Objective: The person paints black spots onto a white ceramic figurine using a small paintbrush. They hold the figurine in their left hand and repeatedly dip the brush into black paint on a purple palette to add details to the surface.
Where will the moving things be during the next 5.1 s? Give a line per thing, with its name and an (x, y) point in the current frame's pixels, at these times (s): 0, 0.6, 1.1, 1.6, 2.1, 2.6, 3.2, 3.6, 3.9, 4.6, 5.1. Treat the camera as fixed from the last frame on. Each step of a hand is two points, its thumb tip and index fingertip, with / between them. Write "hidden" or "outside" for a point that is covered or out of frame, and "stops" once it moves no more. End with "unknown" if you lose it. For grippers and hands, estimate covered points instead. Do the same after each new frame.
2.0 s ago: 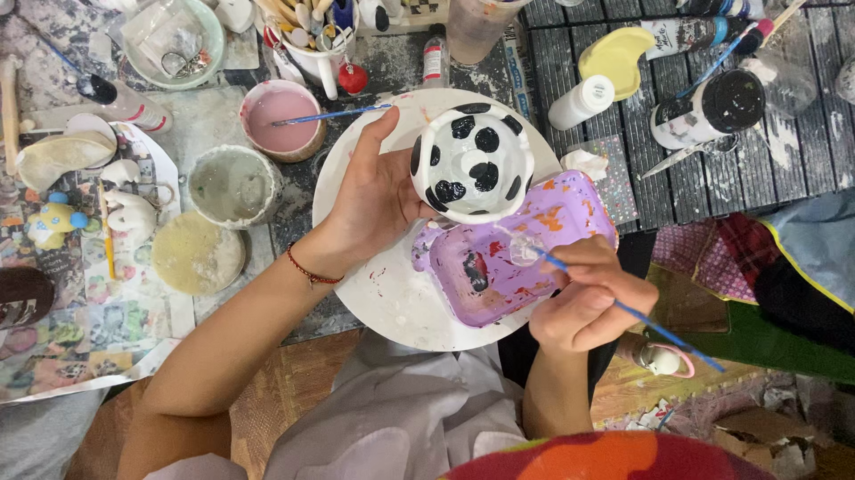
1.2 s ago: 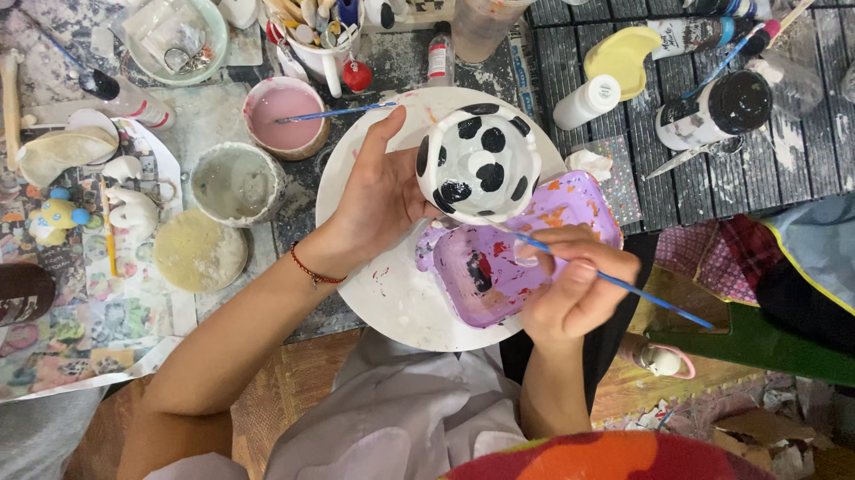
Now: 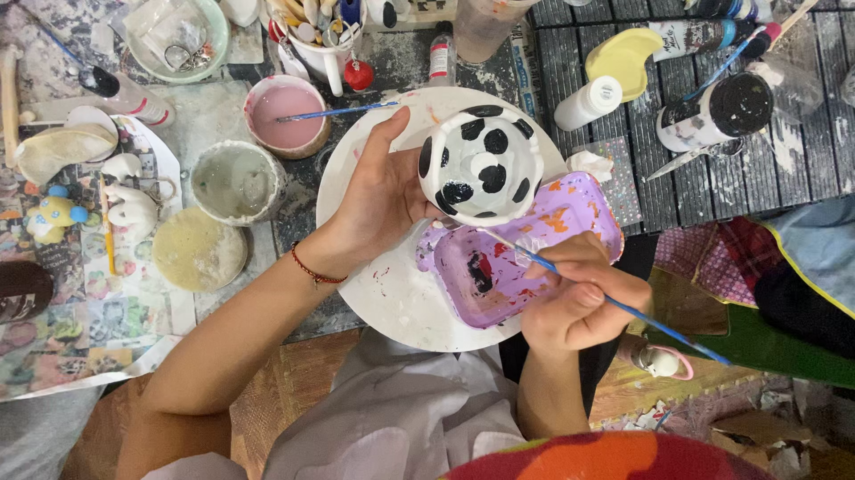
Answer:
thin blue paintbrush: (601, 296) (614, 262) (606, 258) (623, 261) (623, 251) (647, 278) (602, 322) (667, 281) (622, 257) (677, 280) (598, 306)
left hand: (400, 109)/(480, 142) (401, 107)/(481, 136) (398, 111)/(478, 138) (400, 108)/(475, 126) (394, 107)/(476, 140) (397, 109)/(472, 133) (396, 111)/(470, 146) (390, 108)/(468, 143) (389, 105)/(467, 141) (392, 110)/(462, 130) (395, 107)/(467, 147)
right hand: (587, 292)/(582, 267) (594, 251)/(586, 241) (585, 243)/(585, 238) (596, 251)/(598, 244) (606, 242)/(600, 239) (624, 266)/(619, 256) (589, 306)/(595, 292) (664, 276)/(649, 264) (600, 242)/(595, 240) (673, 272)/(662, 257) (584, 294)/(589, 270)

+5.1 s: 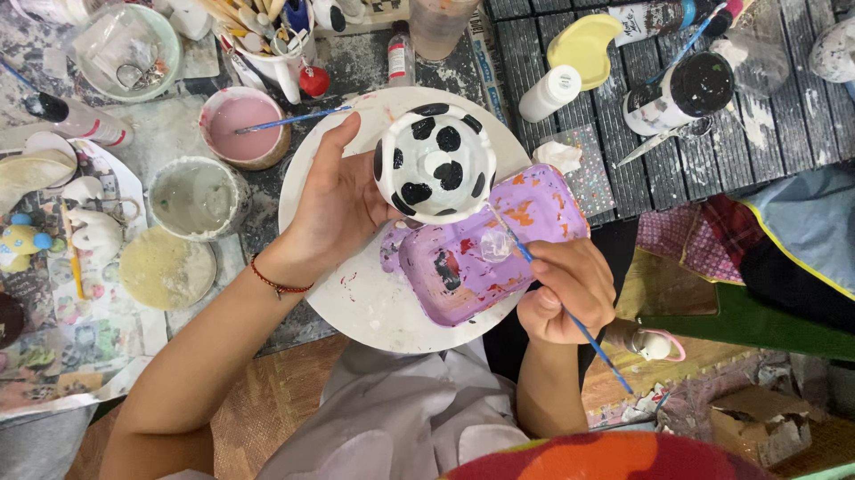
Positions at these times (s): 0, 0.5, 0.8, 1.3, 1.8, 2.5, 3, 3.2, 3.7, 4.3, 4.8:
thin blue paintbrush: (560, 300) (556, 307) (553, 302) (557, 297) (565, 293) (555, 308) (533, 314) (532, 313) (540, 304) (627, 273) (592, 261)
right hand: (544, 290)/(551, 265) (537, 291)/(542, 268) (534, 282)/(542, 264) (545, 288)/(555, 264) (556, 284)/(558, 266) (543, 290)/(547, 272) (516, 290)/(527, 276) (511, 286)/(520, 275) (524, 288)/(532, 269) (629, 266)/(618, 249) (573, 243)/(572, 224)

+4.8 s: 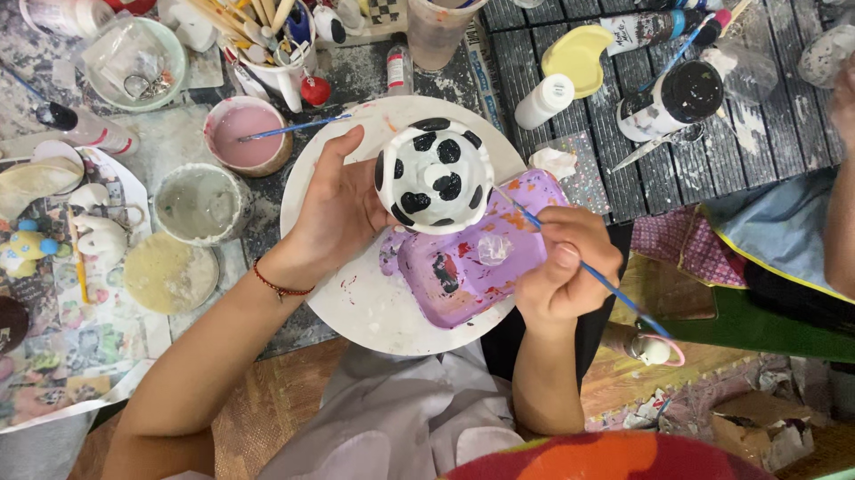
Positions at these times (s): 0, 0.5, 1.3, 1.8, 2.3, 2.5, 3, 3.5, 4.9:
white ceramic bowl with black spots: (433, 175) (430, 179) (430, 189) (430, 193) (431, 193) (432, 194) (433, 194) (433, 193) (429, 186)
thin blue paintbrush: (583, 263) (585, 257) (605, 197) (588, 202) (605, 240) (603, 256) (593, 280) (596, 284) (619, 258)
left hand: (351, 132)/(423, 146) (351, 132)/(425, 153) (352, 132)/(429, 163) (354, 132)/(432, 163) (354, 135)/(428, 158) (356, 133)/(432, 163) (360, 138)/(426, 147) (361, 135)/(423, 139) (352, 130)/(425, 160)
right hand: (563, 245)/(563, 228) (559, 238)/(564, 222) (617, 189)/(588, 198) (608, 197)/(585, 196) (601, 239)/(595, 224) (593, 254)/(589, 232) (580, 274)/(566, 244) (571, 267)/(557, 245) (618, 243)/(600, 244)

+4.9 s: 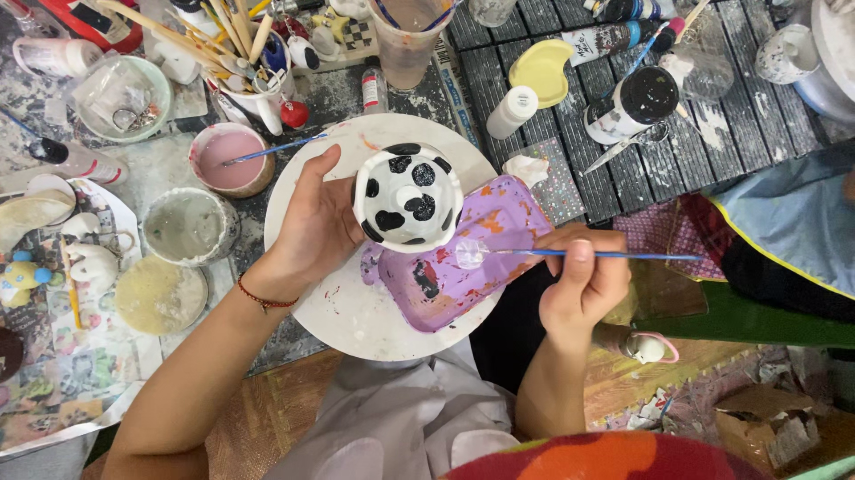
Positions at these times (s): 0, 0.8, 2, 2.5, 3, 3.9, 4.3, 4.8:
white ceramic bowl with black spots: (407, 197) (409, 197) (411, 206) (411, 207) (412, 207) (408, 204) (426, 201) (431, 201)
thin blue paintbrush: (588, 253) (528, 254) (560, 264) (551, 271) (545, 266) (591, 211) (605, 221) (605, 225)
left hand: (329, 148)/(403, 173) (331, 149)/(402, 178) (340, 154)/(403, 164) (341, 154)/(408, 175) (339, 156)/(407, 180) (331, 160)/(400, 182) (351, 127)/(416, 193) (369, 117)/(428, 180)
right hand: (584, 239)/(570, 242) (506, 242)/(515, 253) (550, 257)/(548, 237) (539, 261)/(538, 238) (527, 252)/(529, 236) (589, 213)/(585, 203) (621, 219)/(598, 218) (619, 221)/(594, 221)

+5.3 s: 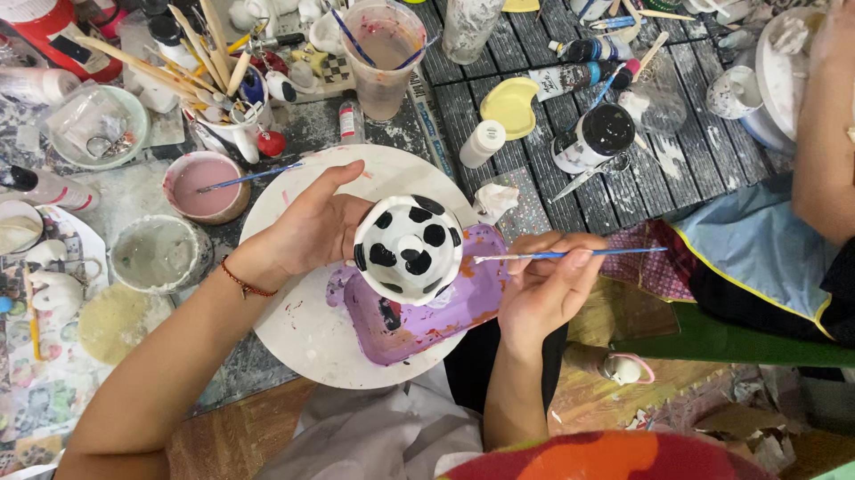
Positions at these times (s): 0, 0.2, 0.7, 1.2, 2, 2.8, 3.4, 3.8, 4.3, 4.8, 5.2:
white ceramic bowl with black spots: (407, 248) (407, 250) (407, 255) (408, 253) (398, 218) (399, 220) (395, 242) stops
thin blue paintbrush: (569, 253) (564, 254) (572, 250) (576, 250) (578, 247) (572, 250) (555, 303) (555, 311) (545, 312) (547, 315) (557, 305)
left hand: (352, 168)/(406, 227) (354, 166)/(406, 227) (353, 165)/(410, 230) (357, 163)/(410, 232) (334, 150)/(398, 200) (337, 157)/(399, 197) (339, 163)/(399, 212) (337, 166)/(398, 213) (332, 163)/(395, 206) (330, 162)/(393, 204) (332, 164)/(394, 211)
right hand: (586, 251)/(561, 249) (575, 252)/(552, 247) (579, 246)/(554, 247) (583, 247)/(559, 247) (574, 238)/(573, 239) (572, 240)/(567, 241) (546, 296)/(549, 280) (545, 302)/(545, 286) (530, 304)/(537, 285) (530, 304)/(537, 287) (541, 292)/(547, 282)

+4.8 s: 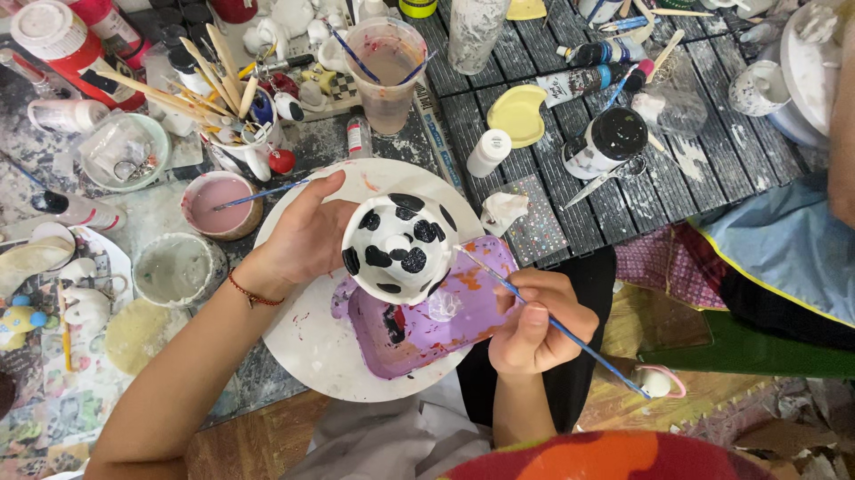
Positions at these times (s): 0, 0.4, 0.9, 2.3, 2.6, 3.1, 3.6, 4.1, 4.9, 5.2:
white ceramic bowl with black spots: (399, 248) (400, 248) (415, 214) (417, 213) (421, 225) stops
thin blue paintbrush: (554, 323) (564, 313) (564, 271) (539, 263) (558, 269) (491, 244) (524, 250) (495, 245) (510, 246) (520, 246)
left hand: (335, 174)/(400, 213) (337, 176)/(401, 221) (341, 166)/(410, 190) (340, 170)/(411, 191) (342, 170)/(419, 202) (340, 171)/(417, 197) (341, 170)/(417, 205) (344, 167)/(421, 204) (343, 170)/(419, 206) (342, 169)/(418, 197)
right hand: (536, 312)/(543, 294) (548, 300)/(554, 289) (539, 255)/(553, 250) (527, 260)/(538, 248) (539, 263)/(554, 254) (468, 229)/(475, 222) (502, 233)/(516, 233) (470, 226)/(481, 225) (481, 225)/(495, 225) (496, 226)/(509, 225)

